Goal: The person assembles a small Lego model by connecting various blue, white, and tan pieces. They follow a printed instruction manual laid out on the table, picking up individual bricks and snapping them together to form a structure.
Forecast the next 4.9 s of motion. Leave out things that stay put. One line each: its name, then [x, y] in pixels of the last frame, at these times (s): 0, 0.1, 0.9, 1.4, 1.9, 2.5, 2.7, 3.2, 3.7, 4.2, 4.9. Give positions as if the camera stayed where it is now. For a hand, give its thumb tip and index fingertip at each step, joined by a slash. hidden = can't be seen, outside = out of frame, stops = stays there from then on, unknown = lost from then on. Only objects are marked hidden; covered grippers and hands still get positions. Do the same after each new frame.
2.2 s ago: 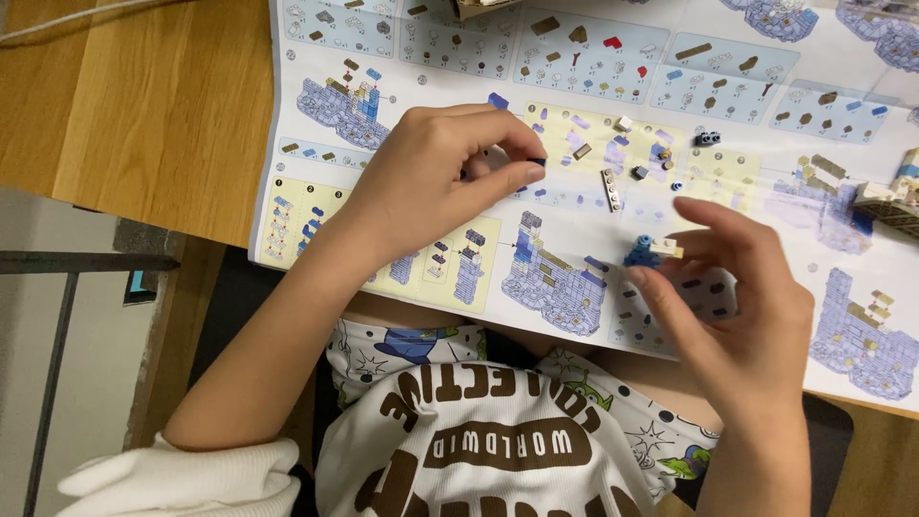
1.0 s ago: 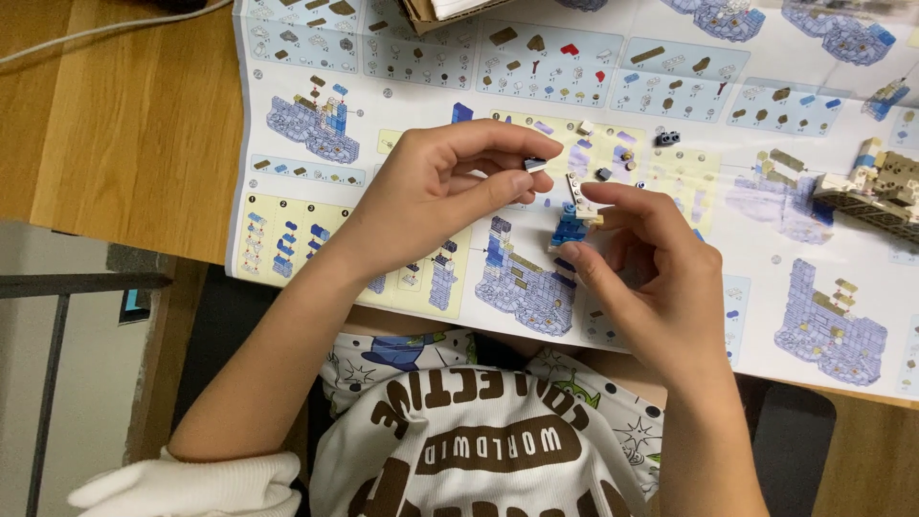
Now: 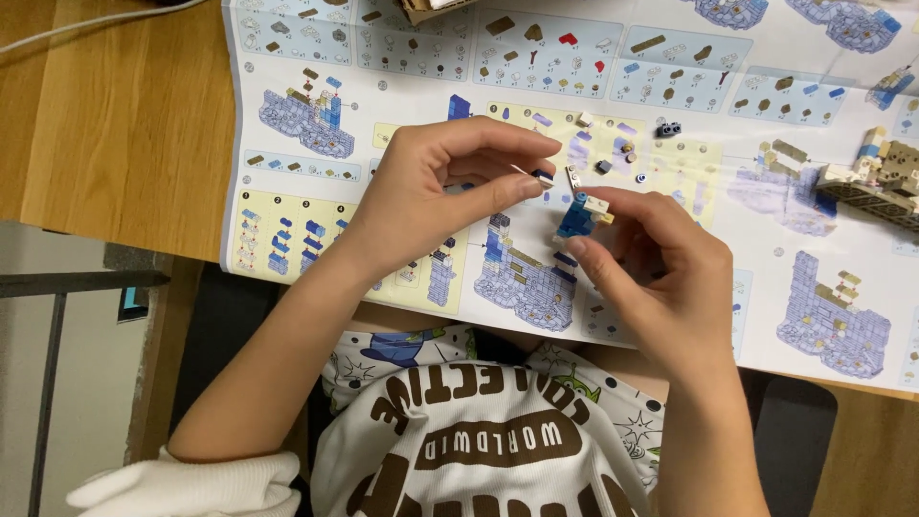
blue and tan Lego assembly: [579, 218] [586, 217] [613, 220] [633, 220] [604, 216] [599, 224] [600, 222] [589, 230] [619, 226] [643, 225] [603, 236]
small white Lego plate: [596, 205] [603, 204] [623, 214] [636, 204] [619, 195] [617, 209] [621, 211] [600, 222] [620, 215] [641, 217] [607, 209]
left hand: [535, 188]/[553, 152] [534, 185]/[549, 149] [532, 182]/[543, 153] [530, 179]/[544, 154] [528, 179]/[552, 155] [529, 181]/[542, 165] stops
right hand: [573, 243]/[586, 198] [580, 239]/[585, 197] [608, 228]/[585, 210] [635, 250]/[598, 186] [611, 238]/[623, 205] [599, 243]/[613, 200] [602, 241]/[620, 203] [584, 244]/[580, 213] [622, 238]/[607, 216] [626, 231]/[588, 215] [610, 238]/[625, 156]

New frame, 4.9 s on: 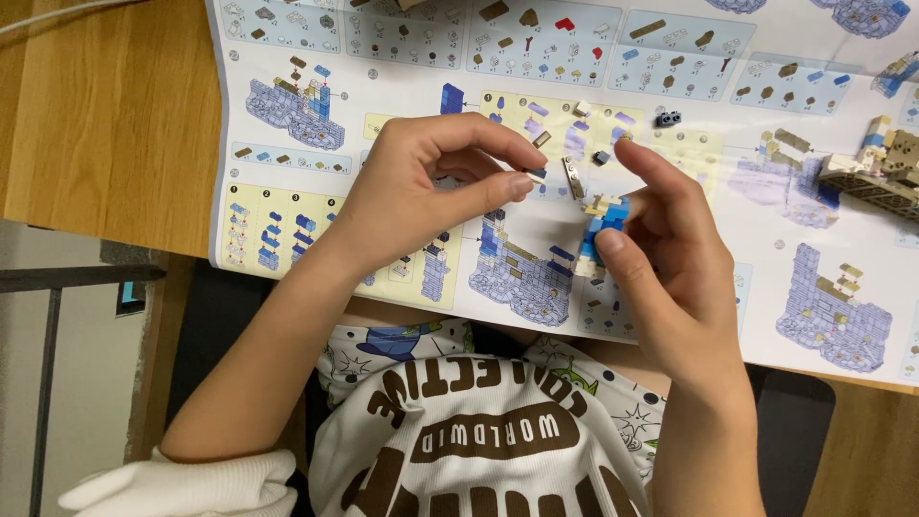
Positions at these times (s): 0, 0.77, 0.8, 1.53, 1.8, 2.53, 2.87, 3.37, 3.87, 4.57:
blue and tan Lego assembly: [600, 231] [581, 228] [582, 229] [579, 250] [587, 258] [593, 268] [598, 274] [601, 264] [592, 264] [592, 265]
small dark Lego tile: [536, 174] [493, 177] [491, 179] [466, 214] [474, 216] stops
small white Lego plate: [605, 203] [593, 203] [594, 204] hidden hidden hidden [607, 273] [607, 259] stops
left hand: [527, 183]/[538, 162] [480, 185]/[501, 170] [478, 188]/[500, 170] [452, 217]/[468, 193] stops
right hand: [607, 233]/[623, 148] [587, 238]/[592, 191] [588, 239]/[592, 192] [575, 262]/[599, 216] [584, 274]/[612, 227] [583, 282]/[610, 241] [585, 286]/[607, 266] [585, 277]/[607, 261] stops

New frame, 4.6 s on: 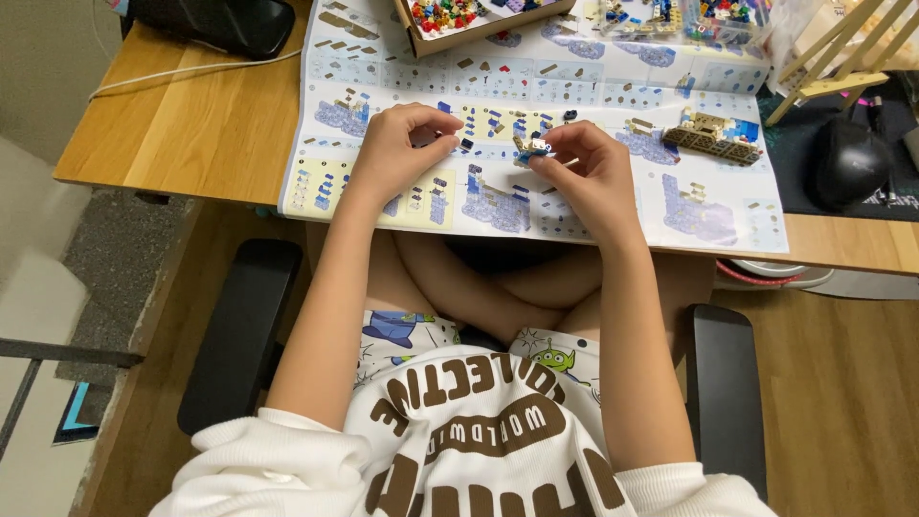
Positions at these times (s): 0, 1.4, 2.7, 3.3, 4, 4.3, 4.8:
blue and tan Lego assembly: [534, 151] [519, 132] [520, 78] [511, 94] [479, 59] [477, 62] [506, 91]
small dark Lego tile: [467, 144] [507, 129] hidden hidden hidden hidden hidden
small white Lego plate: [538, 144] [531, 136] [550, 101] [544, 117] [545, 130] stops
left hand: [454, 143]/[459, 126] [520, 137]/[530, 125] [517, 89]/[524, 68] [514, 101]/[512, 92] [475, 48]/[482, 63] [474, 50]/[479, 66] [491, 79]/[512, 92]
right hand: [531, 164]/[539, 143] [531, 144]/[535, 131] [550, 103]/[554, 105] [547, 121]/[549, 128] [549, 132]/[552, 136] stops

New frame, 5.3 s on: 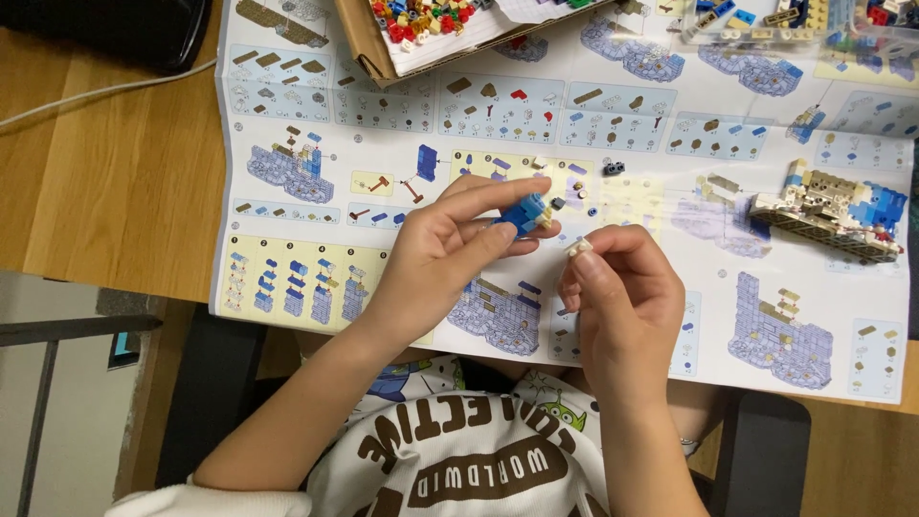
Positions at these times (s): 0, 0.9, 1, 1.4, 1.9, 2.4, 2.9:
blue and tan Lego assembly: [527, 214] [442, 165] [439, 164] [504, 214] [480, 197] [486, 194] [489, 204]
small white Lego plate: [579, 247] [555, 250] [557, 249] [571, 239] [561, 237] [558, 238] [553, 235]
left hand: [516, 227]/[539, 180] [445, 181]/[445, 152] [441, 180]/[445, 155] [504, 228]/[517, 196] [482, 213]/[497, 181] [481, 219]/[494, 182] [487, 225]/[492, 195]
right hand: [584, 253]/[583, 259] [562, 262]/[561, 235] [557, 268]/[563, 233] [568, 241]/[581, 233] [568, 241]/[573, 239] [560, 247]/[578, 252] [550, 247]/[568, 246]

